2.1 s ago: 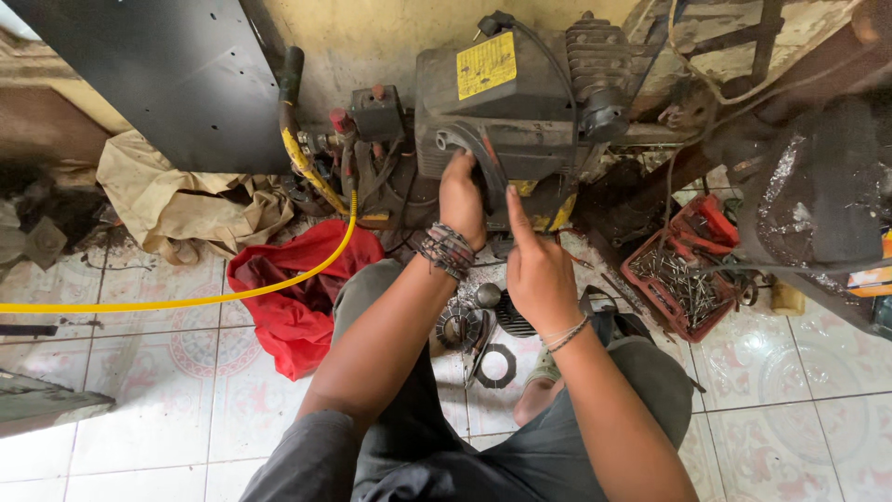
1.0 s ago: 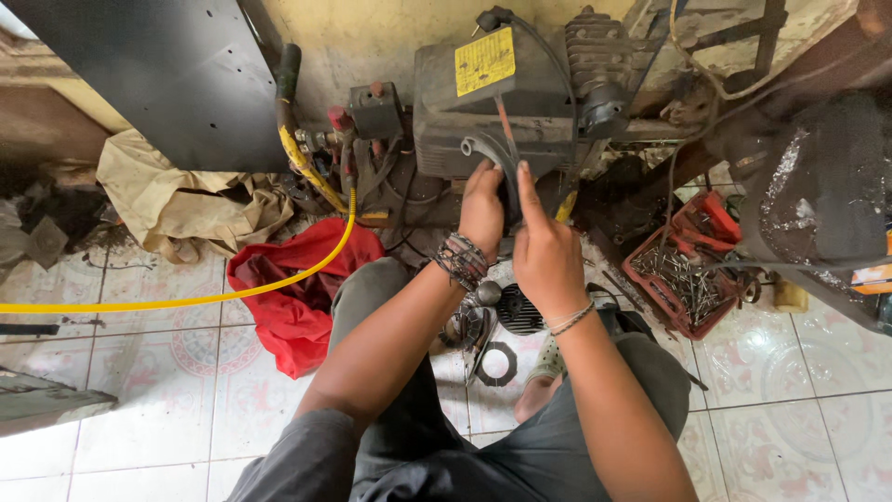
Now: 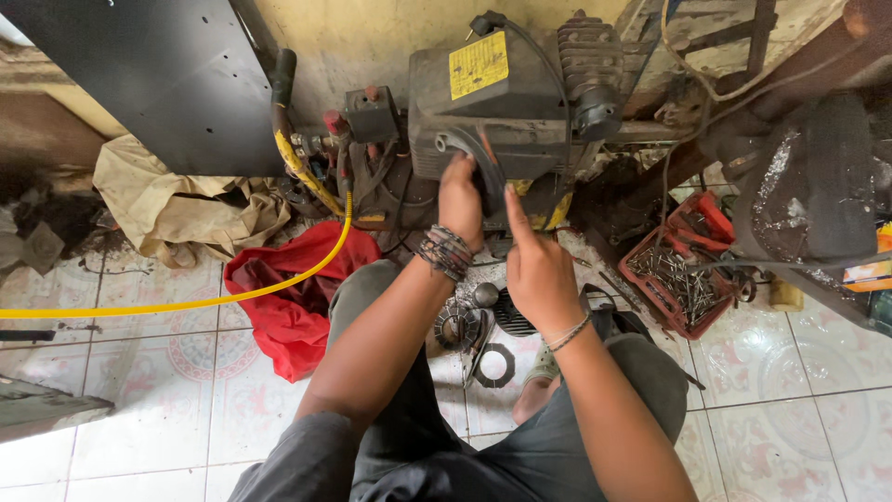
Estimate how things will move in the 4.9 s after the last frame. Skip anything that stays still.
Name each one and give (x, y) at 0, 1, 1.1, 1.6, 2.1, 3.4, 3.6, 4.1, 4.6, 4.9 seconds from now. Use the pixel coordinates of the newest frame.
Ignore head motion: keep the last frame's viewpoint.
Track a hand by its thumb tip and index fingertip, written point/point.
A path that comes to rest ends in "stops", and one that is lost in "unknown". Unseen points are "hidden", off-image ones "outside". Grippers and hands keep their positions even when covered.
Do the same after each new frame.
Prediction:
curved grey metal brake shoe: (481, 159) (476, 152) (494, 158) (501, 160) (508, 164) (511, 164) (490, 152) (483, 149) (487, 149) (503, 162)
thin reddish metal file blade: (493, 160) (491, 157) (501, 139) (507, 133) (514, 134) (519, 127) (503, 150) (497, 159) (502, 152) (513, 144)
left hand: (476, 163)/(483, 152) (479, 150)/(482, 134) (498, 162)/(499, 147) (498, 169)/(509, 153) (508, 183)/(518, 170) (519, 178)/(522, 165) (489, 157)/(496, 141) (482, 155)/(490, 139) (483, 156)/(490, 141) (504, 175)/(509, 161)
right hand: (524, 244)/(511, 188) (522, 242)/(506, 184) (529, 227)/(517, 170) (532, 221)/(521, 164) (540, 220)/(529, 162) (539, 218)/(530, 160) (533, 241)/(518, 187) (529, 244)/(514, 192) (529, 239)/(517, 186) (536, 233)/(525, 177)

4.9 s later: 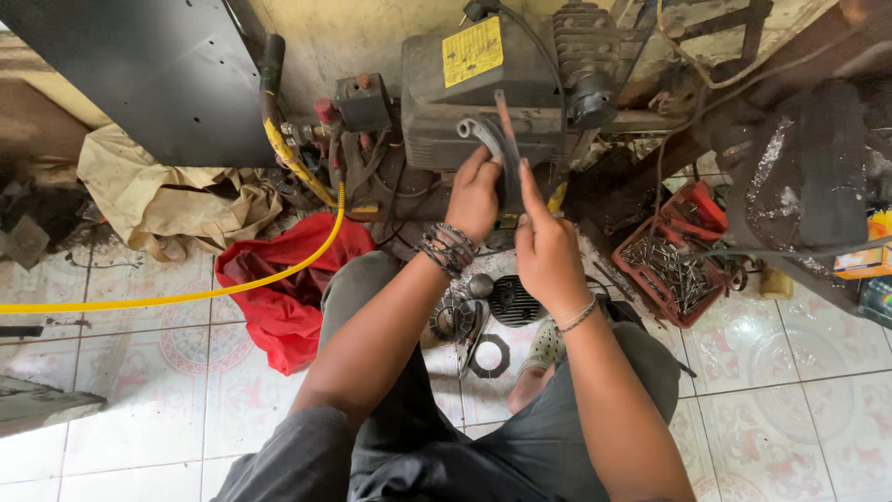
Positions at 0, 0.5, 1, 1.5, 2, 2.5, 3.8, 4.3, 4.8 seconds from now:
curved grey metal brake shoe: (499, 151) (488, 143) (464, 136) (464, 134) (468, 140) (491, 154) (492, 160) (496, 156) (480, 150)
thin reddish metal file blade: (510, 131) (502, 140) (483, 154) (480, 148) (479, 144) (497, 130) (495, 125) (498, 123) (485, 136)
left hand: (500, 164)/(505, 149) (487, 151)/(492, 135) (463, 134)/(459, 120) (456, 135)/(455, 122) (464, 134)/(463, 123) (493, 155)/(492, 141) (486, 165)/(493, 153) (499, 163)/(506, 157) (479, 148)/(482, 139)
right hand: (533, 221)/(522, 165) (532, 229)/(518, 178) (515, 235)/(500, 181) (514, 235)/(498, 180) (513, 231)/(498, 175) (522, 218)/(510, 160) (518, 213)/(507, 154) (519, 211)/(510, 154) (513, 223)/(500, 167)

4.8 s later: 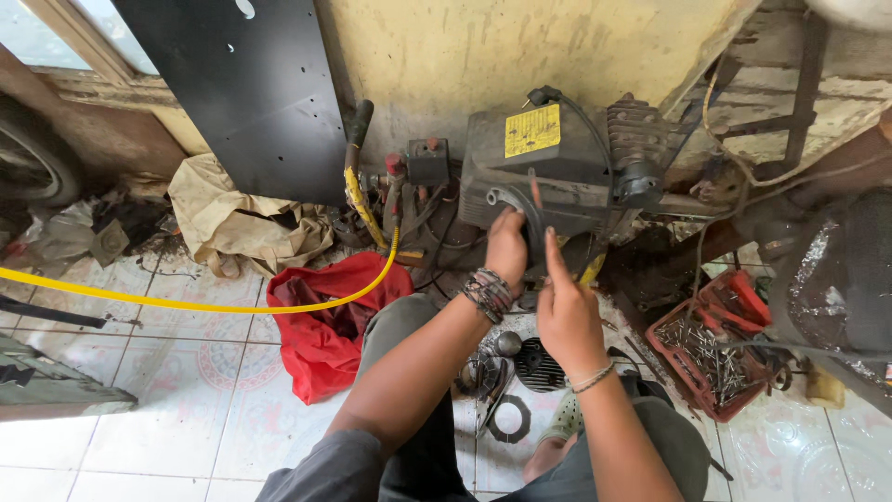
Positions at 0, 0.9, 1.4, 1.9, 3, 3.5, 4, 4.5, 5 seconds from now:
curved grey metal brake shoe: (528, 215) (513, 209) (526, 210) (528, 213) (510, 207) (512, 205) (520, 208) (526, 213) (518, 211)
thin reddish metal file blade: (539, 204) (531, 216) (538, 200) (539, 195) (525, 219) (528, 212) (531, 198) (535, 195) (530, 201)
left hand: (528, 213)/(531, 205) (509, 211)/(515, 202) (528, 211)/(528, 199) (524, 211)/(533, 206) (500, 201)/(516, 199) (505, 198)/(524, 197) (514, 203)/(532, 199) (527, 207)/(544, 211) (507, 206)/(526, 208)

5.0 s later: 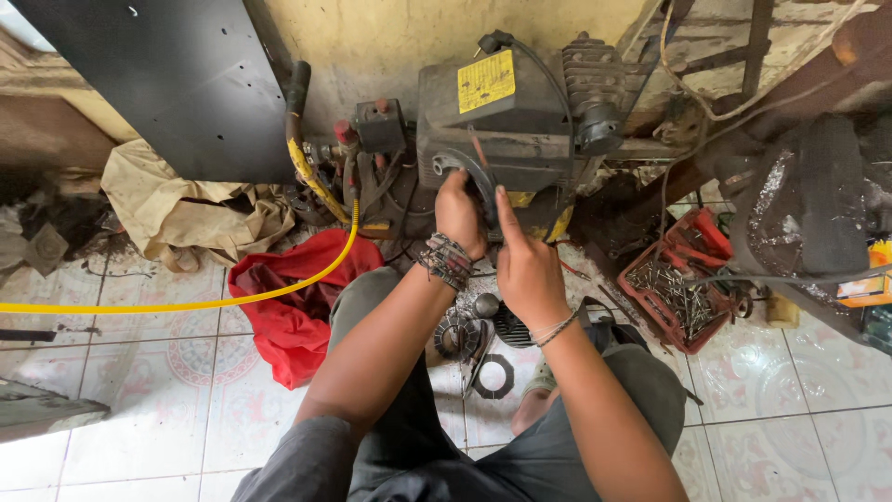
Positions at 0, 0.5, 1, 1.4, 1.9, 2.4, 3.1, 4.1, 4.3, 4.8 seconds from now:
curved grey metal brake shoe: (478, 174) (474, 171) (487, 180) (477, 175) (498, 185) (500, 184) (520, 192) (602, 246) (592, 245) (580, 241)
thin reddish metal file blade: (485, 163) (485, 170) (492, 169) (486, 176) (500, 158) (505, 157) (529, 171) (635, 225) (632, 234) (619, 216)
left hand: (466, 170)/(486, 170) (460, 172)/(478, 172) (476, 181)/(491, 187) (464, 171)/(479, 180) (490, 181)/(509, 186) (495, 187)/(516, 192) (515, 190)/(530, 193) (609, 253)/(619, 264) (587, 255)/(595, 260) (576, 245)/(582, 251)
right hand: (513, 243)/(500, 191) (515, 251)/(499, 197) (517, 250)/(502, 193) (515, 258)/(500, 203) (525, 245)/(513, 188) (525, 245)/(516, 188) (543, 261)/(536, 203) (619, 301)/(637, 250) (616, 309)/(633, 257) (605, 291)/(622, 240)

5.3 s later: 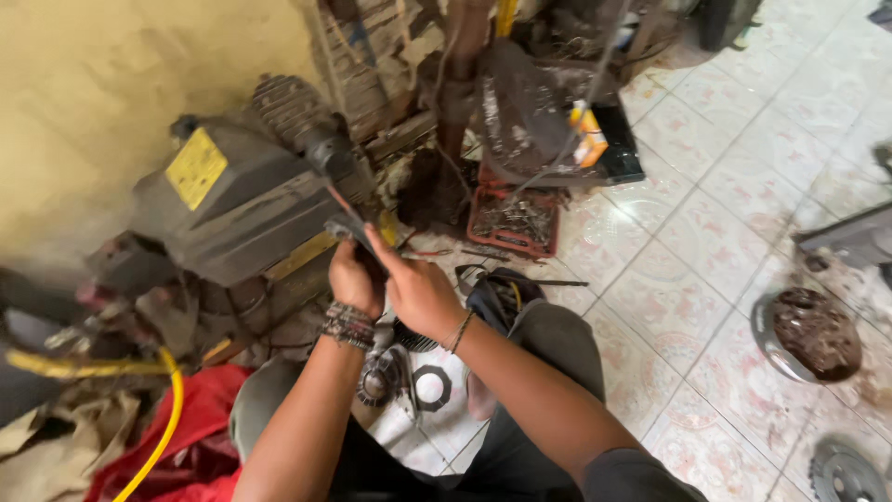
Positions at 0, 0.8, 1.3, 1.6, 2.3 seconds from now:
curved grey metal brake shoe: (360, 237) (267, 258) (271, 257) (281, 253) (255, 264)
thin reddish metal file blade: (348, 208) (242, 251) (259, 260) (263, 251) (262, 276)
left hand: (358, 238)/(375, 234) (265, 264)/(274, 247) (262, 265)/(269, 253) (283, 261)/(288, 253) (241, 266)/(252, 260)
right hand: (396, 280)/(368, 225) (321, 300)/(267, 264) (338, 308)/(290, 274) (338, 302)/(290, 266) (338, 317)/(286, 286)

